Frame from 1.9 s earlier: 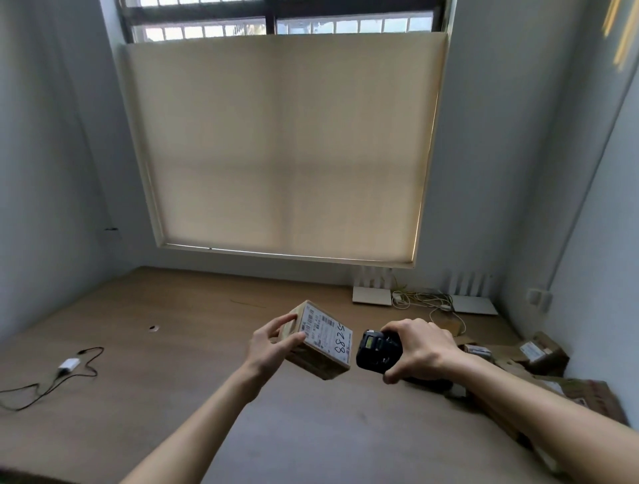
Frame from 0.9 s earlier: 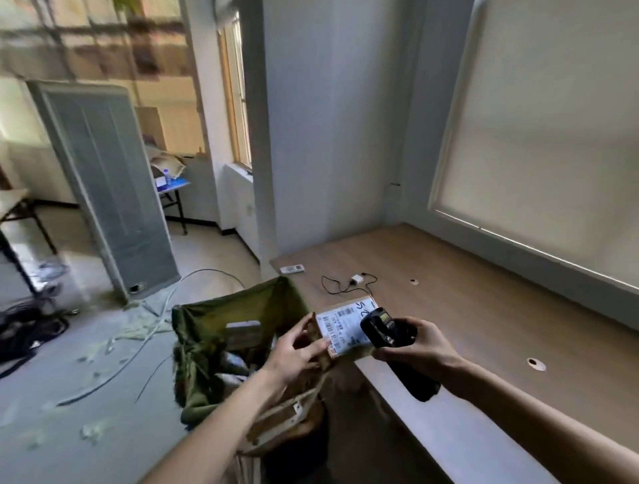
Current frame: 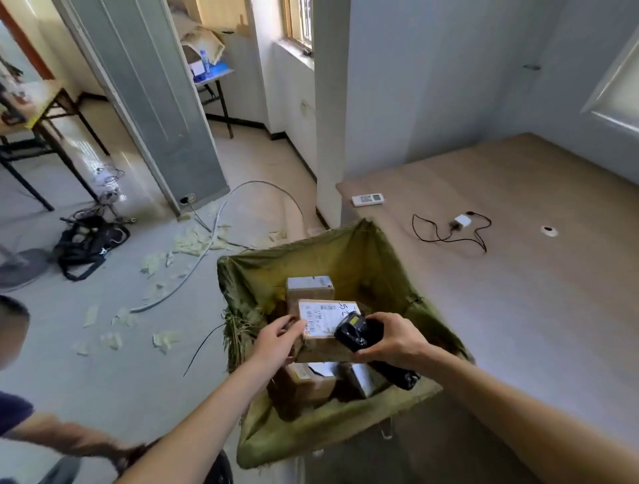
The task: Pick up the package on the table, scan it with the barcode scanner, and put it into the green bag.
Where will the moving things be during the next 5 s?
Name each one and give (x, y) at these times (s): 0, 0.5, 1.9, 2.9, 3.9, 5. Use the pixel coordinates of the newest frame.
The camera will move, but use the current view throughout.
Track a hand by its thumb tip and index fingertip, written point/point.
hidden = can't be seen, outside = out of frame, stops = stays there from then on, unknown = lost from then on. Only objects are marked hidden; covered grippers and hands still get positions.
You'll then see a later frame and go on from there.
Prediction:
black barcode scanner: (374, 349) (388, 330) hidden hidden outside hidden
small taped box with handwritten numbers: (326, 329) (331, 344) hidden hidden hidden hidden
left hand: (303, 321)/(294, 316) (312, 308)/(304, 302) unknown
right hand: (350, 361)/(359, 329) (369, 341)/(378, 313) unknown

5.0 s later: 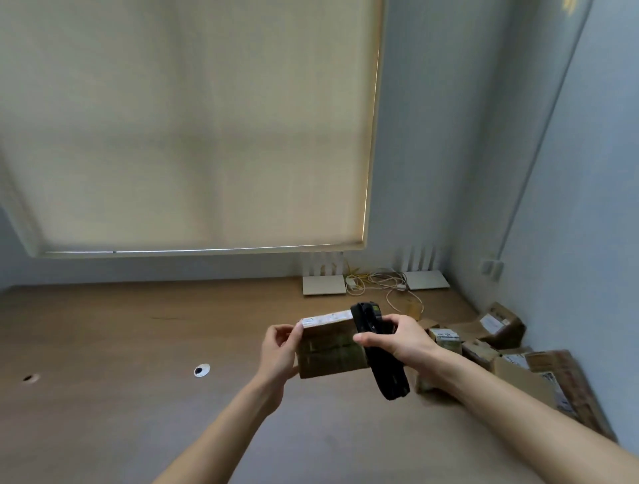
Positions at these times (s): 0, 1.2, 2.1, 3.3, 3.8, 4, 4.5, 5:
black barcode scanner: (380, 350) (322, 442) outside hidden outside outside outside outside
worn brown box with white label: (330, 344) (131, 462) outside hidden hidden hidden hidden hidden
left hand: (300, 327)/(298, 332) (70, 482)/(66, 426) outside unknown
right hand: (355, 338)/(370, 318) outside/(295, 407) outside unknown

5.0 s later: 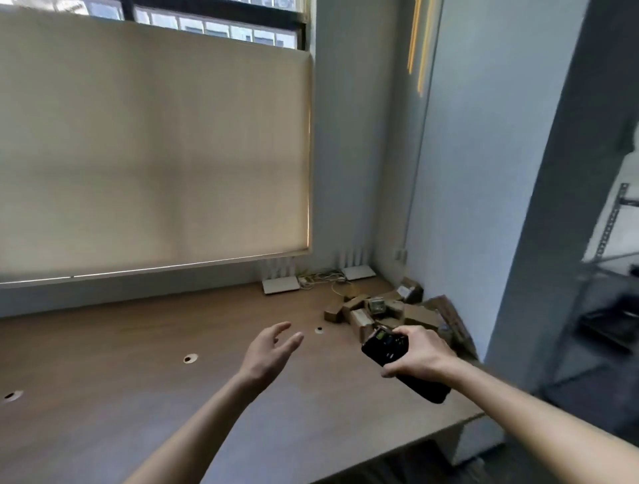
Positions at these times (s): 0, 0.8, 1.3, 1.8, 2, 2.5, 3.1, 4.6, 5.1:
black barcode scanner: (404, 364) (456, 315) (448, 317) (436, 316) (436, 309) (412, 292) (378, 280) (308, 323) (250, 347)
cardboard box with black printed characters: (421, 317) (421, 317) (421, 317) (417, 318) (415, 311) (383, 288) (344, 273) (254, 329) (173, 366)
left hand: (303, 333)/(291, 322) (393, 295)/(384, 294) (405, 302)/(397, 303) (410, 315)/(400, 311) (405, 303)/(399, 305) (372, 290)/(367, 285) (327, 266)/(322, 267) (236, 341)/(217, 323) (145, 384)/(124, 362)
right hand: (376, 373)/(387, 332) (437, 315)/(447, 303) (433, 312)/(441, 311) (425, 309)/(434, 311) (424, 301)/(431, 303) (399, 282)/(405, 280) (367, 277)/(368, 267) (309, 338)/(287, 321) (247, 369)/(225, 345)

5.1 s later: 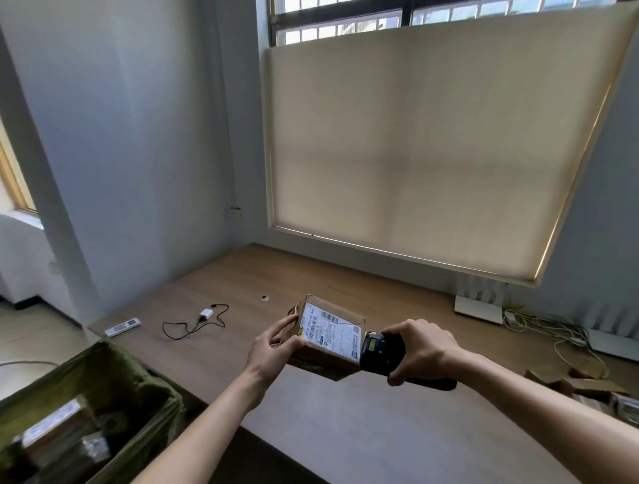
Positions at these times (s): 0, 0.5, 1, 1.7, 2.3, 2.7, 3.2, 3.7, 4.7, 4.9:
black barcode scanner: (399, 360) (219, 365) (81, 394) (38, 443) (78, 381) (214, 334) (529, 414) outside outside outside
cardboard box with black printed characters: (326, 337) (149, 353) (11, 409) outside outside hidden hidden hidden hidden hidden
left hand: (305, 339)/(300, 314) (123, 358)/(119, 344) outside outside outside (133, 320)/(135, 309) (407, 336)/(402, 321) (575, 381)/(563, 368) outside outside
right hand: (387, 380)/(378, 344) (198, 374)/(204, 349) (56, 415)/(67, 388) (13, 460)/(23, 439) (50, 404)/(77, 377) (194, 345)/(210, 322) (490, 410)/(507, 380) outside outside outside

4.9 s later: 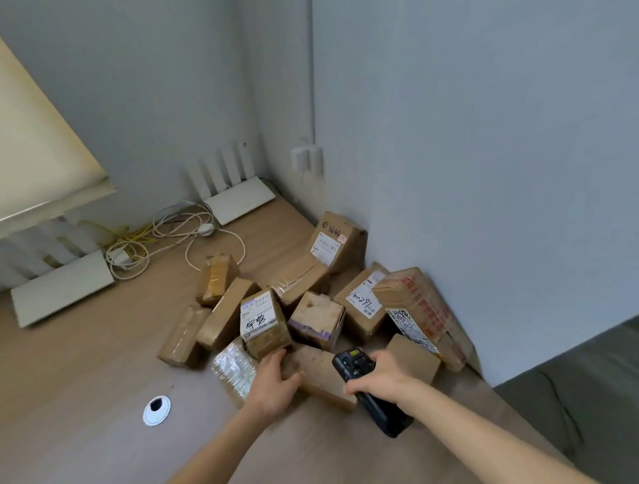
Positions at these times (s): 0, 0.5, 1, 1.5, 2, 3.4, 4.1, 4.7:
black barcode scanner: (371, 391) (376, 406) outside hidden hidden hidden hidden hidden
long box with orange tape and white label: (319, 374) (319, 391) outside hidden hidden hidden hidden hidden
left hand: (303, 371)/(284, 348) (291, 396)/(295, 389) outside unknown
right hand: (338, 393)/(358, 367) (344, 399)/(365, 376) outside unknown

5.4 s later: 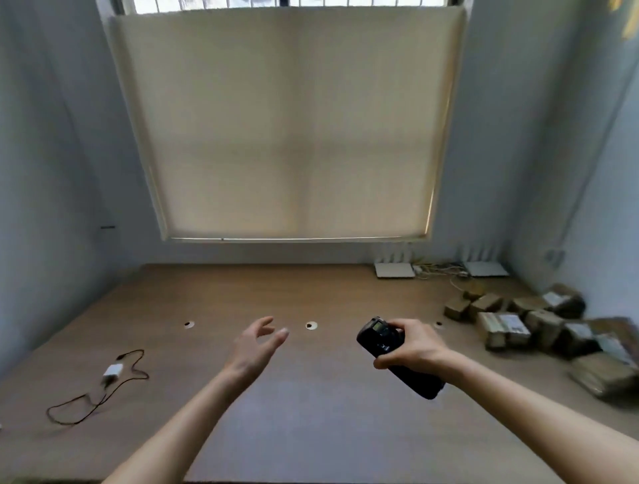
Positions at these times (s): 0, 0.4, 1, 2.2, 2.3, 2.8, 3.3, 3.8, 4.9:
black barcode scanner: (399, 357) (590, 349) (604, 341) (511, 330) (510, 327) (504, 314) (509, 276) (508, 274) (347, 325)
small box with shiny tape and white label: (490, 330) (490, 330) (490, 330) (485, 326) (483, 322) (471, 297) (451, 270) (442, 268) (274, 344)
left hand: (287, 331)/(274, 319) (480, 306)/(456, 294) (521, 298)/(501, 290) (479, 309)/(472, 315) (474, 308)/(469, 312) (465, 292)/(457, 285) (443, 255)/(435, 253) (431, 253)/(424, 249) (253, 337)/(243, 330)
right hand: (375, 366)/(377, 334) (558, 347)/(561, 320) (576, 330)/(590, 326) (501, 321)/(505, 326) (499, 316)/(505, 320) (491, 305)/(491, 301) (500, 283)/(484, 263) (500, 285)/(482, 265) (341, 347)/(319, 321)

